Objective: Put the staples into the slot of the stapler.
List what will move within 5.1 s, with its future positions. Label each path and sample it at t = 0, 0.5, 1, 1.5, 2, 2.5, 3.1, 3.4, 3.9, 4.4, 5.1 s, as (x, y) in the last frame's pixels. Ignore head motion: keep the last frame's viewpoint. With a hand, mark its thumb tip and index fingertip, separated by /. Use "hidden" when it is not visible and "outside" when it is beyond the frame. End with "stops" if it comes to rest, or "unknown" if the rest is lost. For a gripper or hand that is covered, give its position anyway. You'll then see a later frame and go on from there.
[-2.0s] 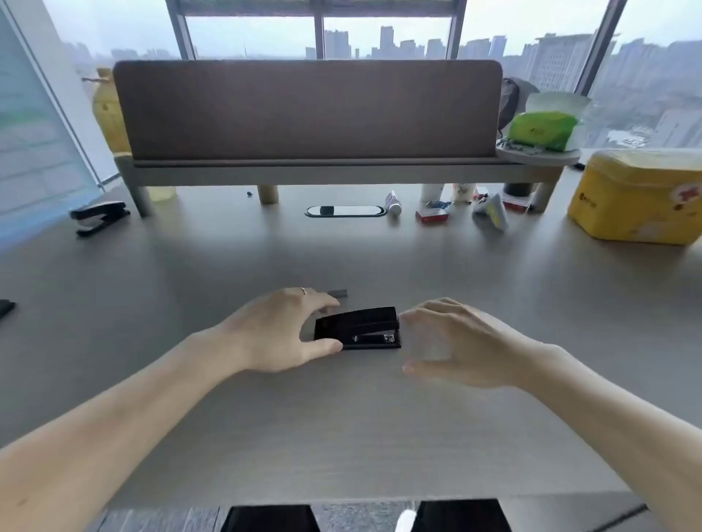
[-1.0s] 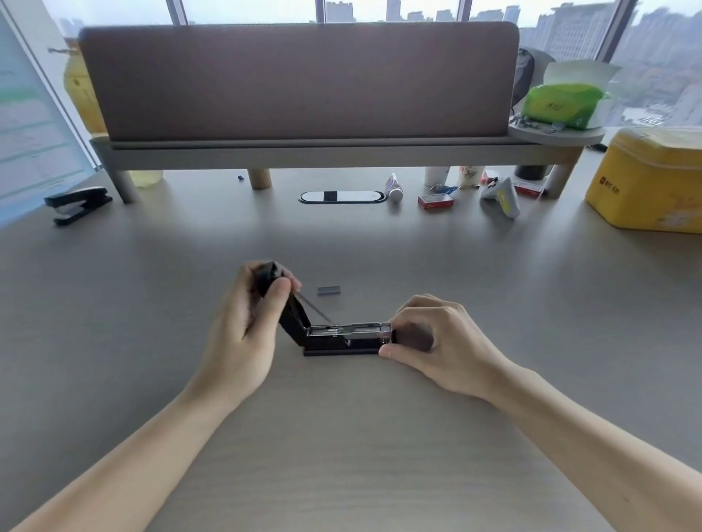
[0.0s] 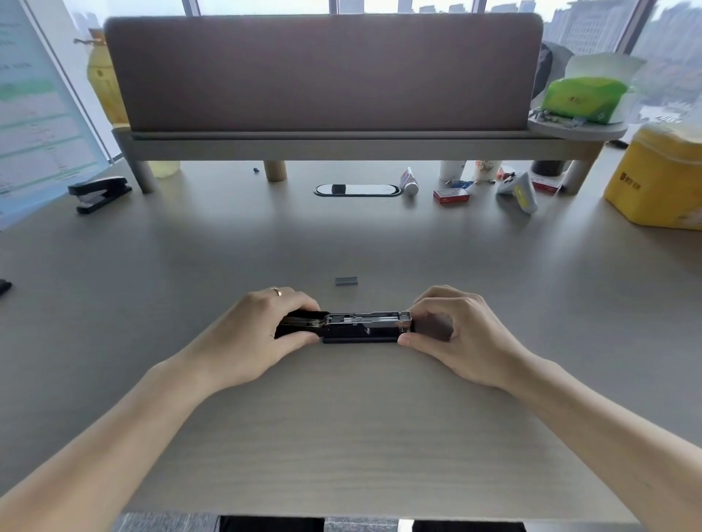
small silver strip of staples: (347, 281) (347, 281) (354, 273) (379, 288) (380, 286) (377, 308) (382, 309) (383, 308) (387, 314) hidden hidden
left hand: (316, 334)/(320, 318) (338, 259)/(330, 258) (344, 275)/(350, 262) (363, 291)/(368, 281) (375, 289)/(365, 286) (368, 314)/(368, 309) (371, 314)/(374, 312) (373, 314)/(376, 311) (377, 318)/(383, 314) (366, 324)/(364, 320) (312, 338)/(319, 318)
right hand: (400, 337)/(408, 327) (398, 338)/(398, 311) (421, 294)/(410, 298) (385, 268)/(388, 294) (386, 290)/(398, 290) (406, 322)/(413, 310) (409, 324)/(408, 322) (409, 323)/(409, 322) (410, 323)/(410, 322) (410, 323)/(408, 321) (407, 324)/(400, 308)

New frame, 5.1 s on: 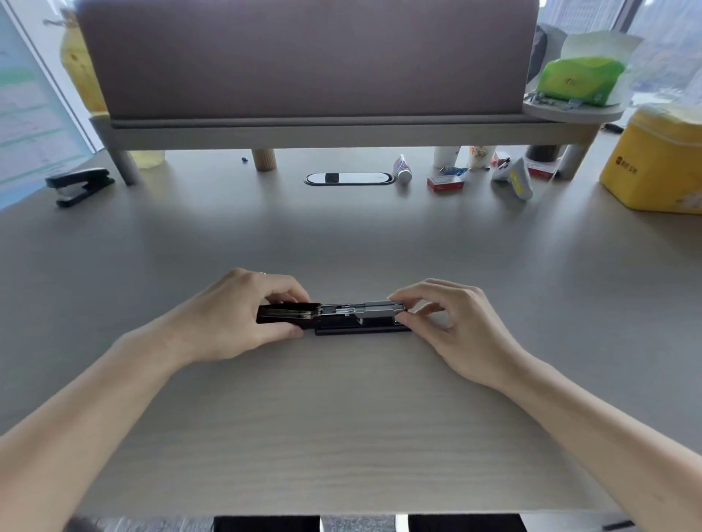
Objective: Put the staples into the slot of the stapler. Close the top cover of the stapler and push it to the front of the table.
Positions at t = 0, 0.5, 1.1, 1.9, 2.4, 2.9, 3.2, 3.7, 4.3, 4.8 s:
black stapler: (351, 318) (351, 318) (364, 308) (377, 316) (385, 317) (369, 313) (366, 311) (322, 258) (311, 186) (313, 183)
left hand: (304, 332)/(310, 311) (298, 314)/(312, 280) (379, 313)/(380, 292) (404, 256)/(373, 301) (405, 256)/(377, 305) (383, 267)/(362, 277) (349, 324)/(336, 301) (307, 276)/(289, 262) (305, 197)/(292, 185) (312, 196)/(295, 183)
right hand: (402, 315)/(394, 298) (401, 314)/(395, 304) (400, 313)/(393, 288) (392, 329)/(400, 262) (393, 330)/(400, 264) (391, 337)/(406, 260) (397, 353)/(412, 277) (365, 312)/(371, 256) (348, 274)/(353, 231) (348, 272)/(352, 230)

